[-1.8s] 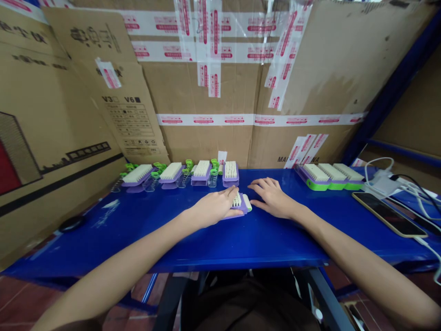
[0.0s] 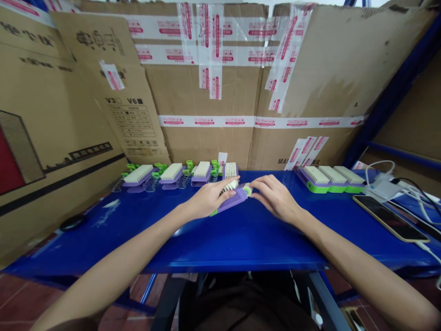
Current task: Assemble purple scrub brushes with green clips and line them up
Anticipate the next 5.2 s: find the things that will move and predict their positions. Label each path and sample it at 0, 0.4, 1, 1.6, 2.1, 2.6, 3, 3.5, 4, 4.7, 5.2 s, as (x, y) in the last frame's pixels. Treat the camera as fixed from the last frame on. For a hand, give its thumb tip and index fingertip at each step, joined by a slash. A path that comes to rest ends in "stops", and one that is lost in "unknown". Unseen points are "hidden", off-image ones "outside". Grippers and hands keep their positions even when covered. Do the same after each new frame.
left hand: (234, 191)/(239, 177) (232, 192)/(237, 179) (235, 195)/(238, 179) (234, 193)/(233, 183) (237, 193)/(232, 184) (239, 195)/(232, 186) (237, 194)/(234, 184) (242, 207)/(245, 178) (246, 211)/(243, 180) stops

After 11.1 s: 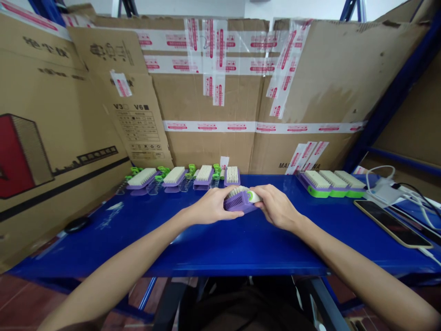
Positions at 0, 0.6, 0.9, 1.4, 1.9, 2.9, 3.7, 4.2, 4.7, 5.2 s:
small white roller with green ends: (253, 196) (253, 197) (253, 197) (250, 203) (254, 197) (252, 206) (254, 202) (257, 200) (256, 198) (253, 204)
left hand: (243, 215)/(244, 192) (245, 215)/(248, 186) (245, 217)/(248, 187) (242, 219)/(248, 187) (243, 215)/(248, 188) (240, 220)/(249, 187) (239, 216)/(249, 189) (241, 217)/(250, 187) (245, 216)/(248, 186) (240, 195)/(240, 195)
right hand: (255, 205)/(248, 191) (255, 205)/(248, 191) (255, 206)/(249, 192) (255, 210)/(245, 194) (256, 206)/(248, 190) (249, 218)/(244, 199) (251, 214)/(246, 193) (246, 218)/(250, 186) (247, 215)/(247, 192) (250, 210)/(244, 196)

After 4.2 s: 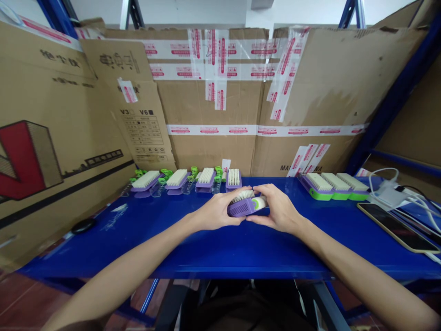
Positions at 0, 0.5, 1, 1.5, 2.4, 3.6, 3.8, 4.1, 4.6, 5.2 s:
purple scrub brush with white bristles: (240, 204) (239, 203) (235, 211) (232, 217) (230, 215) (237, 208) (239, 209) (241, 210) (246, 209) (250, 211)
small white roller with green ends: (258, 202) (257, 201) (254, 206) (252, 206) (247, 207) (252, 196) stops
left hand: (242, 219)/(251, 189) (246, 219)/(249, 188) (241, 197)/(241, 197) (238, 195)/(242, 195) (238, 203)/(239, 199) (245, 211)/(242, 190) (247, 215)/(247, 187) (248, 219)/(249, 188) (253, 227)/(252, 191) (252, 227)/(252, 200)
right hand: (247, 220)/(251, 189) (248, 218)/(248, 195) (251, 212)/(245, 199) (253, 210)/(246, 201) (256, 208)/(246, 197) (250, 204)/(246, 191) (251, 203)/(245, 188) (253, 202)/(246, 188) (258, 200)/(249, 185) (259, 201)/(251, 187)

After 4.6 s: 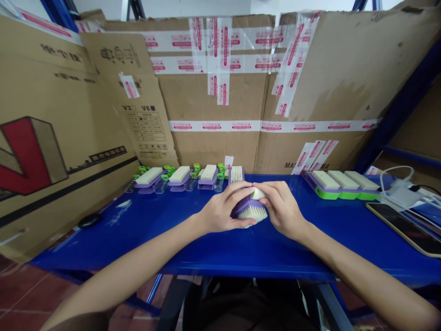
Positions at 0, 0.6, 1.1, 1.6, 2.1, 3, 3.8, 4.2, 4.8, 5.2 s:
purple scrub brush with white bristles: (249, 208) (253, 209) (255, 217) (256, 218) (257, 219) (256, 221) (254, 217) (251, 214) stops
left hand: (256, 226)/(255, 189) (255, 225)/(256, 199) (253, 219)/(248, 200) (257, 234)/(247, 200) (258, 234)/(246, 199) (260, 229)/(247, 203) (258, 219)/(239, 201) (256, 219)/(237, 201) (257, 221)/(239, 204) (253, 220)/(242, 201)
right hand: (262, 199)/(252, 183) (262, 199)/(254, 185) (261, 200)/(253, 185) (262, 199)/(253, 185) (262, 199)/(252, 187) (248, 202)/(248, 197) (245, 196)/(243, 191) (244, 198)/(243, 190) (248, 195)/(248, 185) (250, 198)/(247, 183)

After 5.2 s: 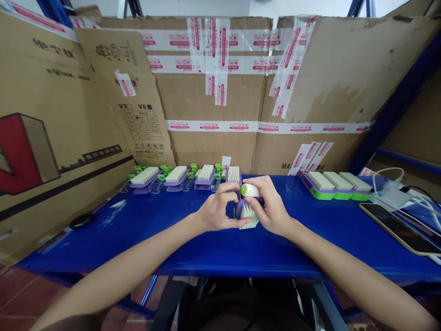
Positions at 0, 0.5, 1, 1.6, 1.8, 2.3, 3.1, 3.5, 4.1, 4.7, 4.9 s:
purple scrub brush with white bristles: (247, 213) (246, 210) (246, 206) (241, 205) (243, 205) (239, 204) stops
small white roller with green ends: (251, 190) (254, 188) (264, 183) (261, 182) (258, 184) (260, 181) (255, 184) (258, 184) (257, 190) stops
left hand: (249, 220)/(238, 201) (249, 218)/(243, 192) (246, 209)/(244, 186) (242, 208)/(232, 194) (243, 207)/(238, 191) (242, 207)/(228, 195) (239, 202)/(239, 191) (240, 205)/(240, 192) stops
right hand: (247, 198)/(243, 183) (249, 195)/(252, 181) (255, 186)/(258, 179) (256, 184)/(254, 181) (253, 186)/(251, 183) (255, 185)/(255, 176) (251, 187)/(251, 179) (254, 185)/(256, 182) (256, 195)/(255, 188) stops

